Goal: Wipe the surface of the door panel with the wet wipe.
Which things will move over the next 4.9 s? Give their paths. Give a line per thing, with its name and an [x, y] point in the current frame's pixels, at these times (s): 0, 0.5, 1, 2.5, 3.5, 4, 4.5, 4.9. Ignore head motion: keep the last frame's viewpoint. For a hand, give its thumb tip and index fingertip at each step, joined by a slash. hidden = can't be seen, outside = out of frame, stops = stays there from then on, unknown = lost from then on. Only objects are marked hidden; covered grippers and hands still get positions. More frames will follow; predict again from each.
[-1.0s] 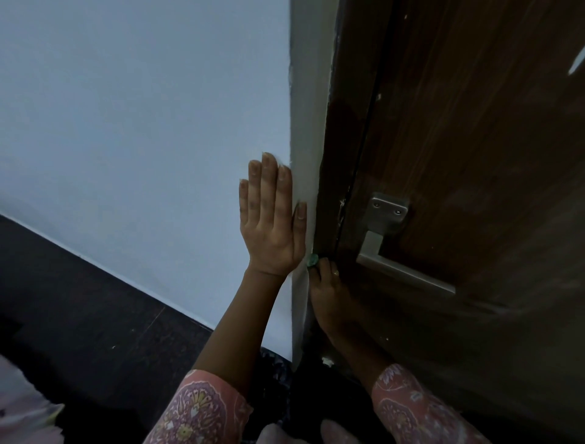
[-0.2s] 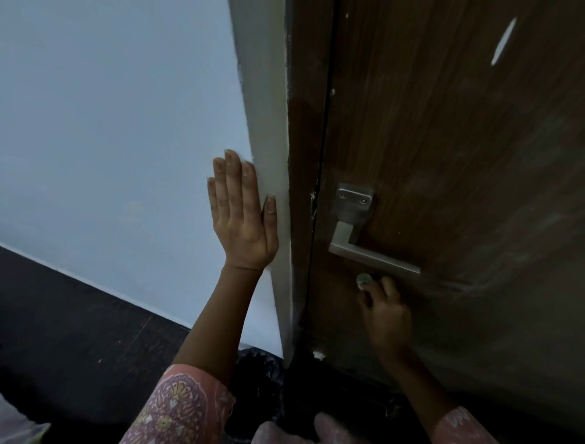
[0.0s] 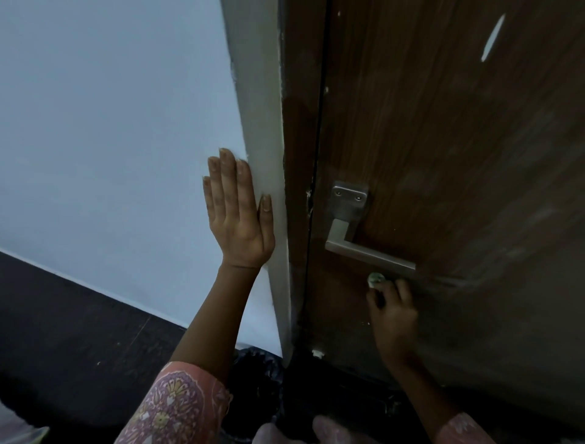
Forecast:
crumpled green and white wet wipe: [376, 280] [306, 236] [337, 260] [437, 278] [495, 198] [426, 257] [408, 212] [383, 163]
left hand: [261, 191]/[233, 157] [260, 191]/[233, 158] [258, 191]/[230, 158] [255, 187]/[219, 156] [254, 188]/[219, 158] [258, 193]/[226, 160] stops
right hand: [371, 301]/[377, 291] [306, 244]/[318, 239] [340, 264]/[348, 259] [443, 285]/[438, 279] [510, 213]/[505, 199] [435, 277]/[431, 267] [424, 229]/[420, 214] [394, 188]/[391, 169]

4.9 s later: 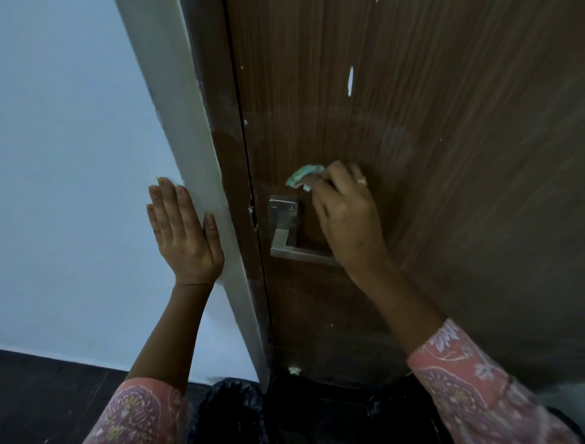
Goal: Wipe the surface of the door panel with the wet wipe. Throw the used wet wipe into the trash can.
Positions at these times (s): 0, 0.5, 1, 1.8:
crumpled green and white wet wipe: [305, 176] [334, 194] [228, 274] [198, 400]
left hand: [201, 212]/[166, 185] [207, 211]/[167, 183] [222, 289]/[211, 269] [189, 409]/[188, 401]
right hand: [317, 196]/[313, 180] [345, 198]/[337, 183] [233, 274]/[226, 261] [204, 386]/[200, 390]

